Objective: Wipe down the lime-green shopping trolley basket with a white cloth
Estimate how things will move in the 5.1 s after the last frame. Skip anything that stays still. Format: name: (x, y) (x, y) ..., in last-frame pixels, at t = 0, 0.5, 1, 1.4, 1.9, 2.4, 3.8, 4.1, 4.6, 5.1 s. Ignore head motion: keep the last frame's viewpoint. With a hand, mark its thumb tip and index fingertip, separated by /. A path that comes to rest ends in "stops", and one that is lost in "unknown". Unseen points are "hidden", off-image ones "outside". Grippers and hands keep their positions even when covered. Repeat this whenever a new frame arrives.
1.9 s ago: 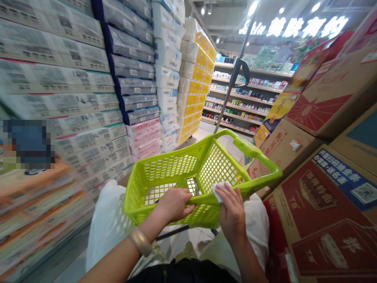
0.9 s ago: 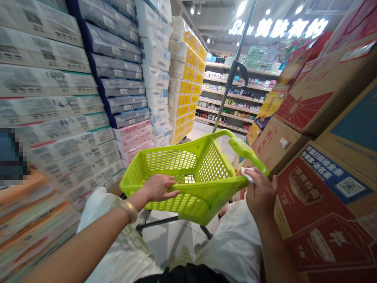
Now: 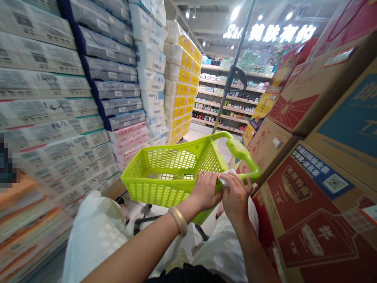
lime-green shopping trolley: (187, 171) (188, 169) (190, 170) (189, 172) (184, 175) (183, 175) (181, 176) (179, 178) (174, 176) (175, 165)
white cloth: (227, 178) (250, 177) (248, 189) (238, 197) (232, 202) (233, 201) (232, 201) (223, 207) (209, 204) (197, 176)
left hand: (221, 192)/(221, 177) (210, 188)/(209, 184) (195, 189)/(197, 187) (184, 191)/(190, 191) (178, 195)/(182, 198) (177, 197)/(181, 199) (173, 198)/(175, 202) (159, 191)/(162, 198) (160, 176)/(169, 173) (188, 199)/(173, 202)
right hand: (228, 182)/(219, 178) (250, 181)/(244, 176) (250, 197)/(242, 189) (240, 204)/(232, 197) (236, 208)/(227, 204) (235, 209)/(228, 206) (237, 211)/(229, 209) (226, 218)/(219, 215) (214, 211)/(207, 211) (204, 185)/(191, 180)

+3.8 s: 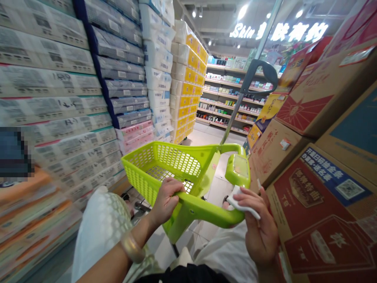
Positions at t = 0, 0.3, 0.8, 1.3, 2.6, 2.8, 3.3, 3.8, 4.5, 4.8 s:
lime-green shopping trolley: (187, 175) (185, 177) (182, 174) (183, 164) (178, 163) stops
white cloth: (240, 202) (231, 208) (216, 204) (204, 176) (208, 161) (209, 163) (206, 184) (208, 186) (189, 181) (189, 171)
left hand: (180, 196)/(182, 200) (166, 188)/(168, 196) (169, 174)/(176, 171) (195, 198)/(180, 200) (191, 195)/(177, 194) stops
right hand: (245, 212)/(237, 210) (234, 218)/(227, 216) (222, 211)/(215, 210) (211, 184)/(199, 179) (209, 160)/(202, 162) (215, 166)/(205, 163) (215, 193)/(206, 181) (212, 197)/(208, 188) (199, 184)/(185, 179) (196, 174)/(183, 172)

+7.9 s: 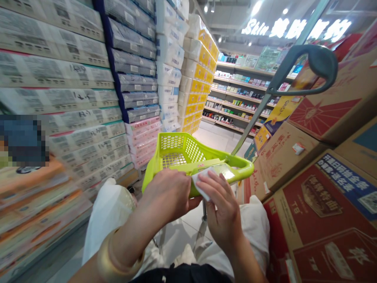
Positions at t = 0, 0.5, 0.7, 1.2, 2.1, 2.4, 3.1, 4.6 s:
white cloth: (202, 183) (198, 175) (216, 166) (225, 163) (226, 169) (196, 180) (226, 180) (239, 179)
left hand: (198, 196)/(184, 193) (199, 195)/(186, 190) (198, 197)/(182, 193) (197, 197)/(182, 194) (193, 202)/(176, 198) unknown
right hand: (214, 190)/(201, 181) (208, 181)/(195, 174) (217, 171)/(206, 165) (228, 166)/(219, 161) (226, 175)/(217, 168) (208, 185)/(193, 178) (230, 188)/(220, 179) (240, 190)/(231, 179)

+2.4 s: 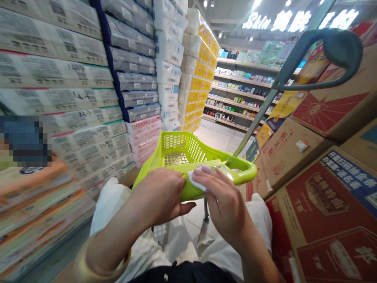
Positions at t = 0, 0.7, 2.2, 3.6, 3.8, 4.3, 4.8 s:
lime-green shopping trolley: (188, 161) (186, 163) (188, 157) (189, 153) stops
white cloth: (197, 178) (228, 179) (242, 178) (225, 177) (232, 174) (236, 171) (225, 175)
right hand: (210, 184)/(194, 177) (232, 187)/(221, 177) (243, 189)/(233, 178) (231, 188)/(221, 176) (235, 184)/(225, 173) (238, 178)/(229, 169) (233, 182)/(224, 174)

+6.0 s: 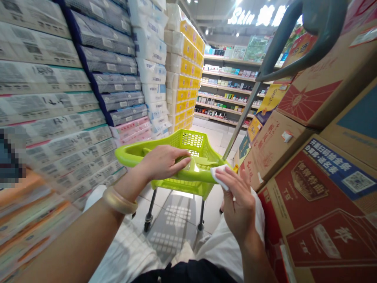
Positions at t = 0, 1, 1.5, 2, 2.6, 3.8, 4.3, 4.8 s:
lime-green shopping trolley: (186, 157) (177, 164) (177, 162) (178, 162) (179, 163) (188, 169) (186, 167) (179, 168)
white cloth: (220, 176) (196, 189) (201, 184) (203, 187) (216, 197) (234, 200) (228, 203) (210, 202)
left hand: (190, 160)/(189, 159) (174, 172)/(178, 168) (182, 179)/(185, 175) (186, 182)/(189, 178) (185, 177)/(190, 176) (175, 168)/(178, 159) (221, 215)/(209, 208) (195, 210)/(180, 213)
right hand: (224, 184)/(215, 177) (207, 196)/(192, 187) (204, 181)/(198, 179) (203, 185)/(197, 180) (226, 204)/(210, 194) (235, 208)/(230, 200) (228, 210)/(224, 201) (216, 207)/(208, 200)

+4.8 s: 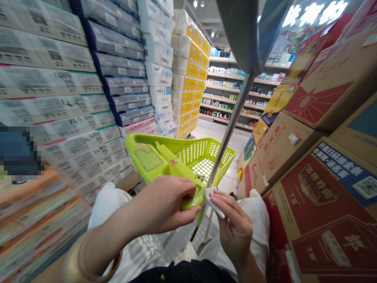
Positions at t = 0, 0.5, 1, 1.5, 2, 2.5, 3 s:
lime-green shopping trolley: (184, 167) (177, 163) (174, 162) (176, 163) (173, 163) stops
white cloth: (213, 201) (197, 199) (197, 194) (195, 185) stops
left hand: (198, 208)/(184, 210) (192, 189)/(191, 188) (184, 191)/(183, 188) (183, 197)/(188, 179) (179, 195)/(183, 189) (179, 195)/(185, 186) (178, 196)/(175, 188)
right hand: (219, 207)/(211, 199) (202, 204)/(190, 198) (199, 197)/(193, 193) (196, 190)/(190, 184) (190, 210)/(184, 213) (192, 198)/(197, 174) (199, 189)/(190, 177)

